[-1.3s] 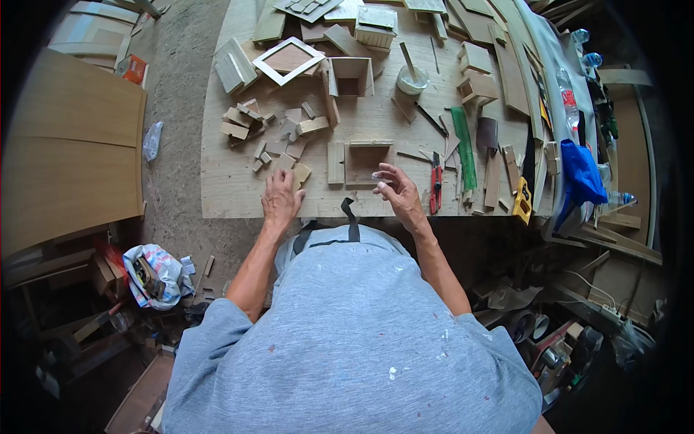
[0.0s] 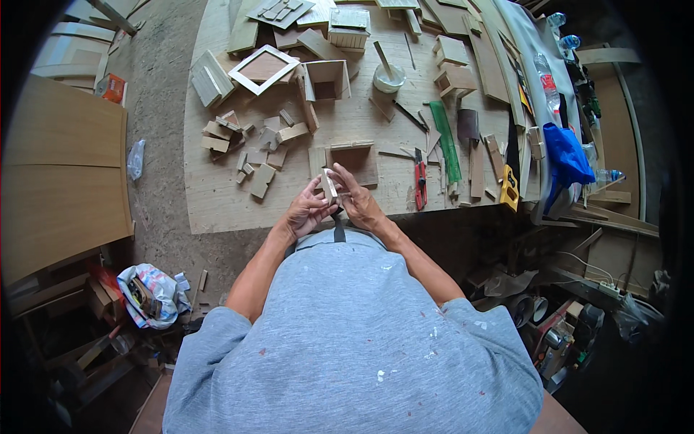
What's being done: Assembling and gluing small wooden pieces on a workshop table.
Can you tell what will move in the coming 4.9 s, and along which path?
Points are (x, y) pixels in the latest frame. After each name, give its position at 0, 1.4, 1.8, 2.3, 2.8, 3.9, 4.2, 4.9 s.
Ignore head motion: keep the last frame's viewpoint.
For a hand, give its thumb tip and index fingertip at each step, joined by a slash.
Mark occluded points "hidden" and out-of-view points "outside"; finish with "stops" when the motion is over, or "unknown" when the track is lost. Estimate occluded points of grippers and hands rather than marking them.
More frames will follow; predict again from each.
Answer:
small notched wooden panel: (329, 186) (366, 112) (366, 116) (365, 115) (368, 115) (355, 110) (311, 145) (374, 169)
left hand: (328, 202)/(325, 176) (366, 116)/(363, 116) (366, 121)/(364, 120) (367, 118)/(364, 119) (369, 121)/(366, 122) (362, 109)/(357, 118) (323, 139)/(320, 142) (367, 161)/(358, 166)
right hand: (345, 197)/(339, 162) (386, 87)/(385, 75) (385, 116)/(381, 100) (389, 126)/(384, 99) (386, 122)/(388, 93) (396, 87)/(383, 71) (394, 89)/(388, 79) (378, 180)/(383, 175)

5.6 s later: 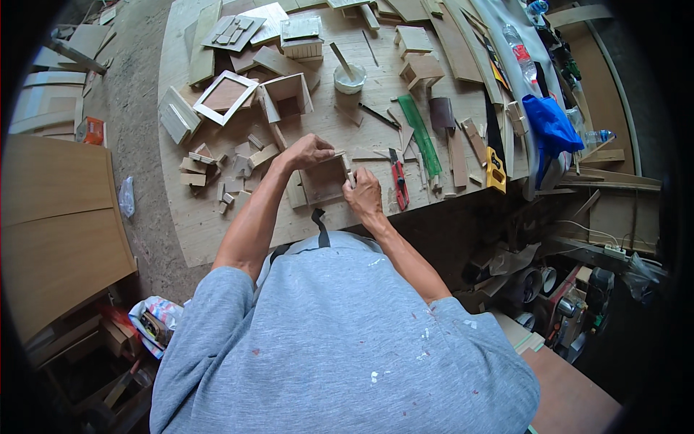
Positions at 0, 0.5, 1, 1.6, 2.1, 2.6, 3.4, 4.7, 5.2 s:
left hand: (329, 154)/(330, 152) (331, 159)/(332, 152) (331, 159)/(331, 151) (335, 156)/(336, 152) (334, 155)/(336, 152) (334, 156)/(335, 152) (335, 155)/(335, 150) (339, 155)/(346, 155) (338, 156)/(344, 145)

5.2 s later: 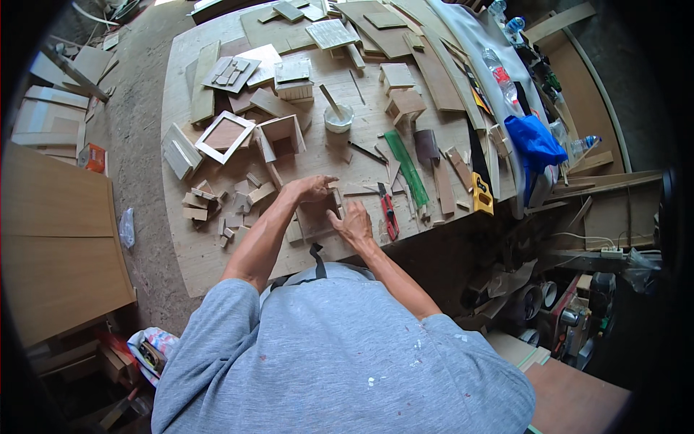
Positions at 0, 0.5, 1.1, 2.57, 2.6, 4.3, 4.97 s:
small notched wooden panel: hidden hidden (246, 233) (299, 199) (301, 200) (332, 153) (320, 156)
left hand: (331, 191)/(337, 181) (264, 214)/(257, 210) (261, 240)/(244, 226) (294, 203)/(293, 185) (296, 203)/(295, 184) (327, 161)/(322, 149) (316, 165)/(310, 164)
right hand: (335, 211)/(346, 206) (360, 170)/(363, 161) (353, 148)/(355, 140) (326, 195)/(314, 170) (326, 197)/(314, 172) (340, 133)/(336, 119) (341, 138)/(337, 119)

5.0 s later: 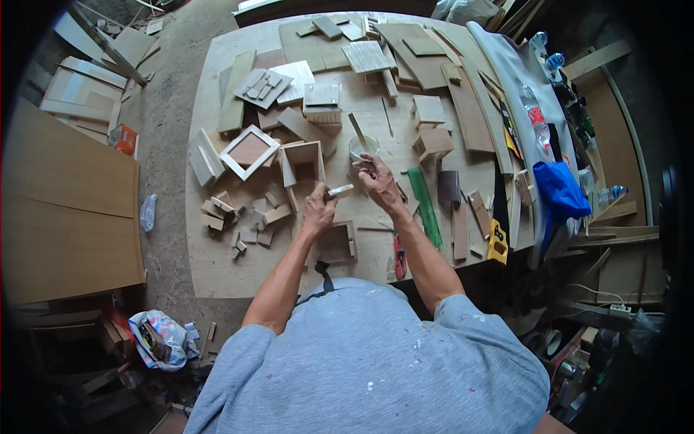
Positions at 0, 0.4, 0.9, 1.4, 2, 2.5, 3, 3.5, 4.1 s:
small notched wooden panel: (339, 190) (332, 199) (328, 199) (326, 196) (331, 196) (328, 195) (326, 195) (329, 192) (322, 195)
left hand: (336, 197)/(329, 195) (332, 204)/(326, 204) (324, 205)/(319, 206) (322, 202)/(317, 203) (324, 201)/(321, 197) (321, 200)/(320, 196) (321, 199)/(320, 194) (322, 199)/(322, 196) (314, 202)/(313, 196)
right hand: (363, 175)/(362, 154) (354, 220)/(354, 183) (349, 221)/(337, 190) (349, 214)/(341, 184) (368, 166)/(368, 146) (358, 187)/(355, 166) (337, 213)/(331, 183) (337, 216)/(330, 180) (353, 213)/(350, 178)

